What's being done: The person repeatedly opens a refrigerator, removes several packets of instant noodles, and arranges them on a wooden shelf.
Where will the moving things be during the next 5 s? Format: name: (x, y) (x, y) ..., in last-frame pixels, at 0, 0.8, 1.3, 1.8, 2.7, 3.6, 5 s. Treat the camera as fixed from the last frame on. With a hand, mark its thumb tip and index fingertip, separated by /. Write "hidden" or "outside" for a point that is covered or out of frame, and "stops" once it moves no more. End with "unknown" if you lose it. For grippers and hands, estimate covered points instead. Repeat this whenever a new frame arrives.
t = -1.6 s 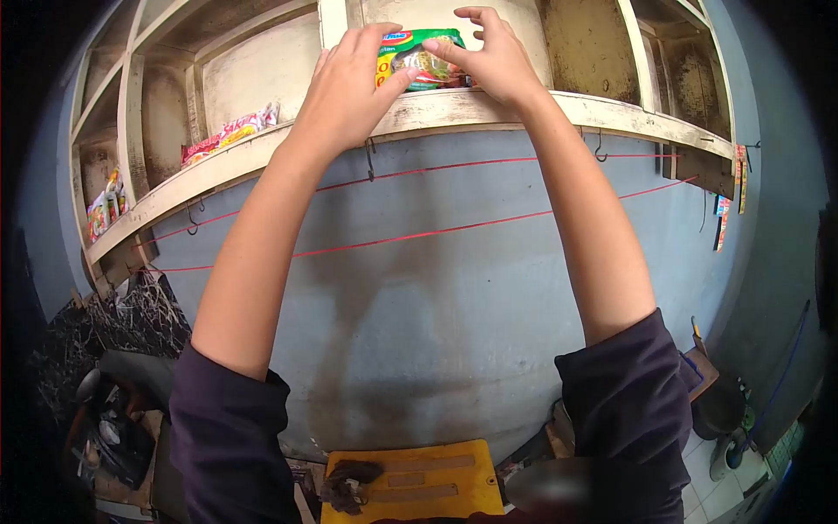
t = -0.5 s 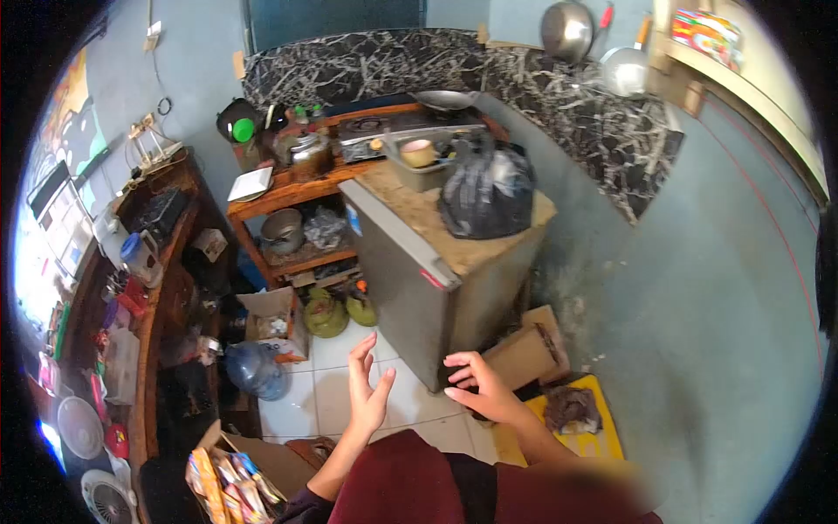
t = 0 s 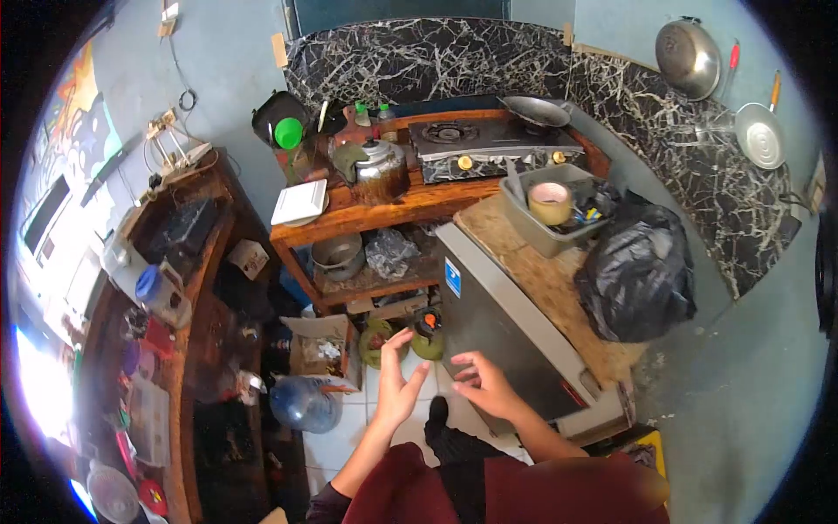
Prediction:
grey refrigerator door: (504, 334) (518, 371) (484, 436) (488, 502) outside outside (488, 419)
black Indomie noodle packet: hidden hidden hidden hidden (519, 325) (478, 320) (446, 212)
black Indomie Hype Abis noodle packet: hidden hidden hidden hidden (536, 347) (480, 341) (466, 307)
left hand: (425, 361)/(407, 333) (451, 239)/(460, 228) (386, 328)/(418, 336) (416, 370)/(442, 375) (513, 321)/(510, 323) (465, 299)/(469, 302) (422, 196)/(439, 196)
right hand: (453, 389)/(455, 362) (459, 243)/(468, 238) (401, 330)/(424, 325) (420, 470)/(454, 495) (517, 347)/(520, 348) (453, 370)/(461, 363) (440, 342)/(447, 339)

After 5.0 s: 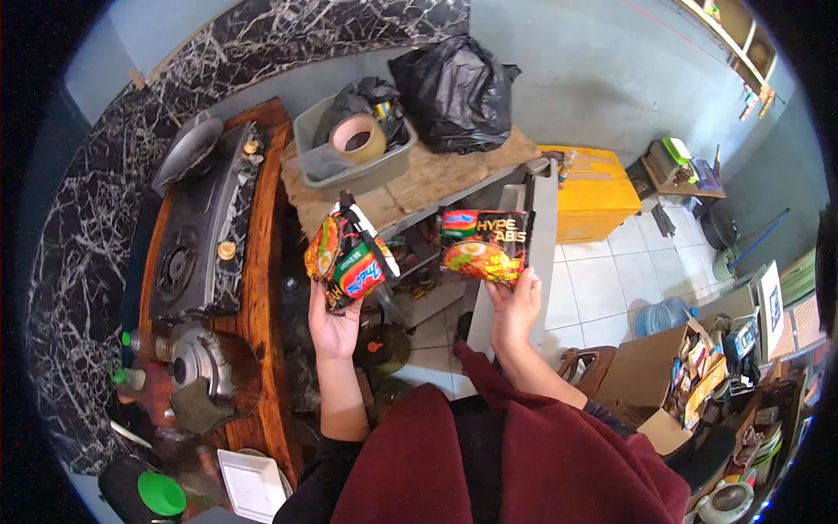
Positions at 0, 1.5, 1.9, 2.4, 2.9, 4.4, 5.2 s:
grey refrigerator door: (526, 269) (461, 229) stops
black Indomie noodle packet: (350, 255) (636, 158) (642, 83) (652, 28) outside hidden hidden
black Indomie Hype Abis noodle packet: (486, 245) (685, 169) (660, 98) (646, 39) outside outside hidden
left hand: (315, 286)/(319, 261) (644, 181)/(636, 161) (633, 94)/(647, 89) (648, 50)/(639, 41) unknown
right hand: (532, 269)/(518, 267) (712, 196)/(706, 194) (681, 122)/(677, 122) (662, 48)/(654, 33) outside outside (589, 170)/(580, 166)

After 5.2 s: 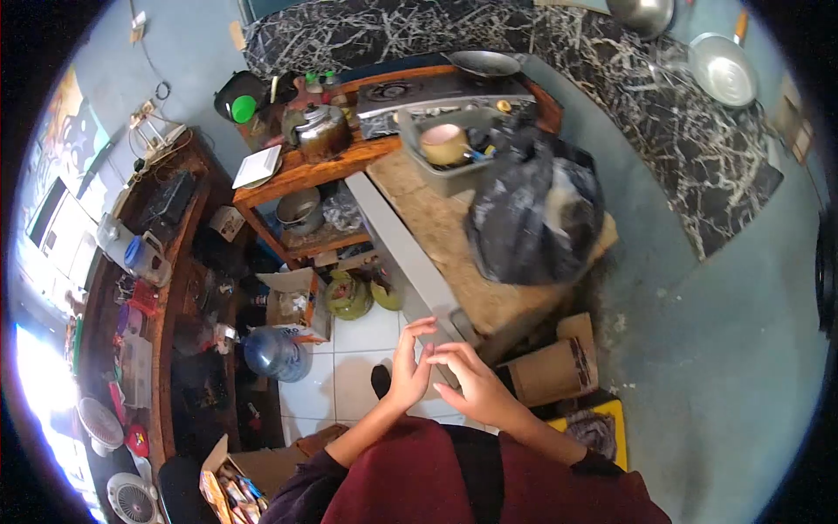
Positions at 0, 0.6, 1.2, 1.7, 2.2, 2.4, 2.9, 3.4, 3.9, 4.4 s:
grey refrigerator door: (409, 269) (409, 269) (413, 272) (389, 340) (410, 419) (421, 434) (410, 458) (410, 458) (410, 458) (400, 394)
black and red noodle packet: hidden hidden hidden hidden (451, 271) (451, 271) (451, 271) (456, 286) (419, 278) (335, 224)
red and black Hype Abis noodle packet: hidden hidden hidden hidden hidden hidden hidden (475, 312) (445, 292) (271, 343)
left hand: (433, 347)/(432, 330) (362, 187)/(366, 175) (362, 182)/(368, 178) (286, 269)/(300, 269) (251, 352)/(257, 365) (302, 326)/(316, 333) (430, 275)/(432, 278) (453, 271)/(449, 277) (414, 269)/(419, 270) (324, 209)/(337, 215)
right hand: (440, 387)/(435, 364) (360, 208)/(364, 190) (359, 181)/(366, 175) (290, 258)/(298, 257) (266, 408)/(268, 426) (287, 425)/(284, 446) (411, 316)/(420, 316) (472, 300)/(480, 307) (430, 298)/(432, 303) (248, 373)/(248, 380)

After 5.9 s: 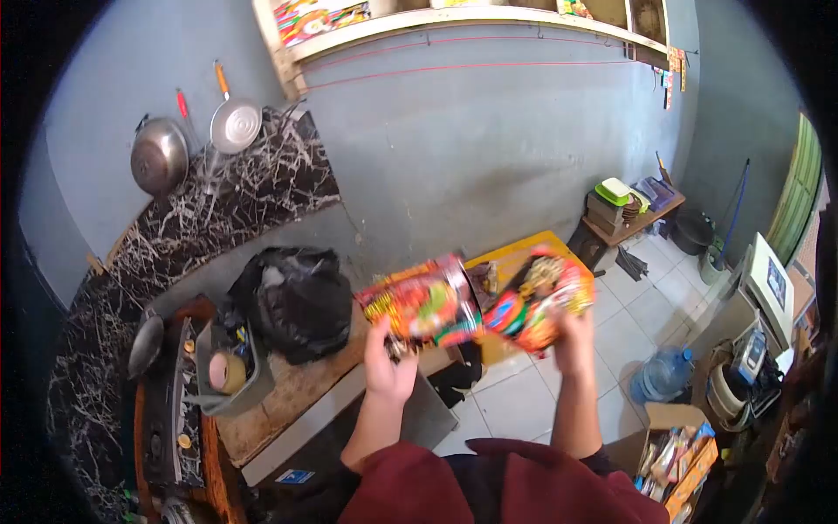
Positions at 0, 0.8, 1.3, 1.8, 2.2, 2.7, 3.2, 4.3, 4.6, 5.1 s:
black and red noodle packet: (419, 305) (380, 27) outside (346, 6) (347, 15) (360, 14) (360, 14) (360, 14) (360, 14) hidden
red and black Hype Abis noodle packet: (540, 300) (439, 50) (395, 3) outside (371, 5) outside outside outside outside hidden
left hand: (382, 316)/(399, 295) (400, 48)/(380, 33) outside outside outside/(344, 1) outside outside (465, 4)/(460, 3) outside (437, 316)/(426, 317)
right hand: (551, 303)/(553, 280) (440, 22)/(428, 35) outside outside outside outside outside outside (517, 9)/(518, 3) (479, 288)/(464, 289)

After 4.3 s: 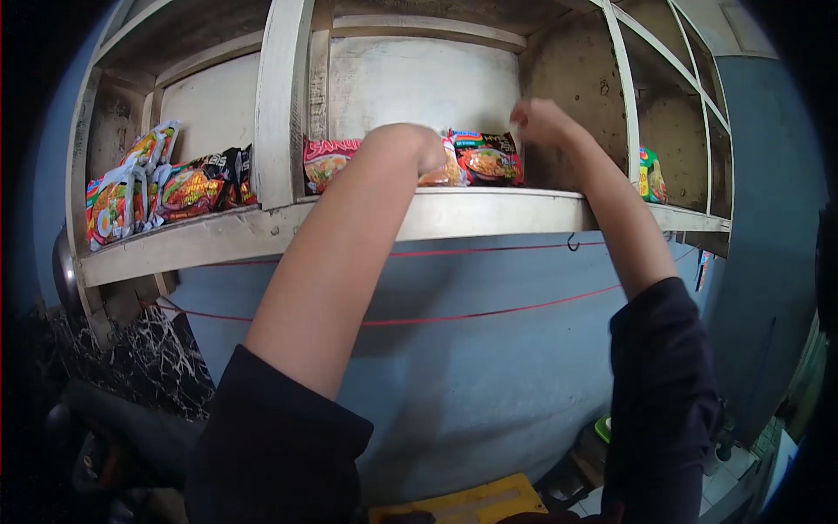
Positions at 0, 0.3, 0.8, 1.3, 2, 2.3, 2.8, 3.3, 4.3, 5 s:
left hand: (428, 163)/(426, 158) (426, 152)/(418, 128) unknown
right hand: (517, 132)/(510, 120) (534, 212)/(540, 188) outside unknown

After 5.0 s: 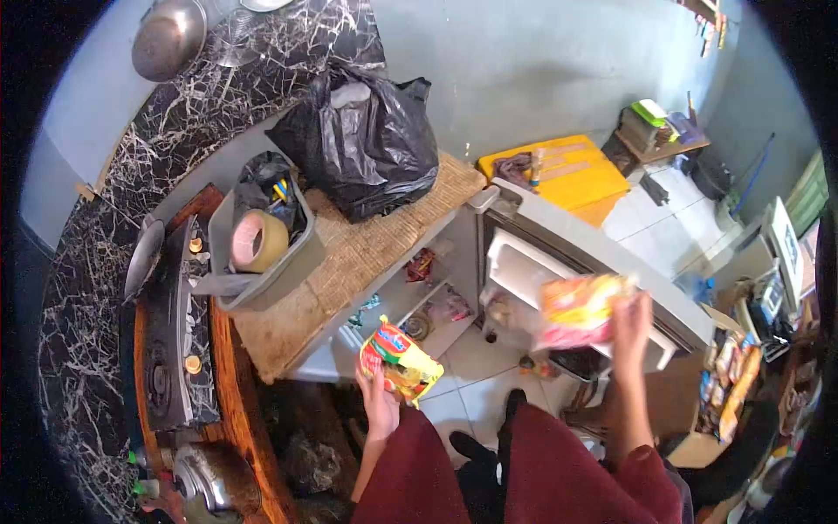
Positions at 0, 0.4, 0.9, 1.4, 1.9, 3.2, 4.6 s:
grey refrigerator door: (589, 282) (578, 296) (495, 325) (417, 334) (417, 334) hidden hidden
yellow Indomie noodle packet: (399, 363) (443, 411) (390, 461) (316, 502) (583, 210) hidden hidden
pink and white Sakura noodle packet: (584, 310) (674, 320) (480, 437) (501, 372) (617, 228) hidden outside
left hand: (377, 371)/(360, 353) (408, 397)/(433, 376) (349, 434)/(376, 404) (318, 474)/(327, 430) (546, 235)/(541, 210) unknown
right hand: (619, 299)/(620, 296) (698, 308)/(692, 297) (524, 441)/(518, 424) (529, 405)/(525, 337) (652, 206)/(628, 201) unknown

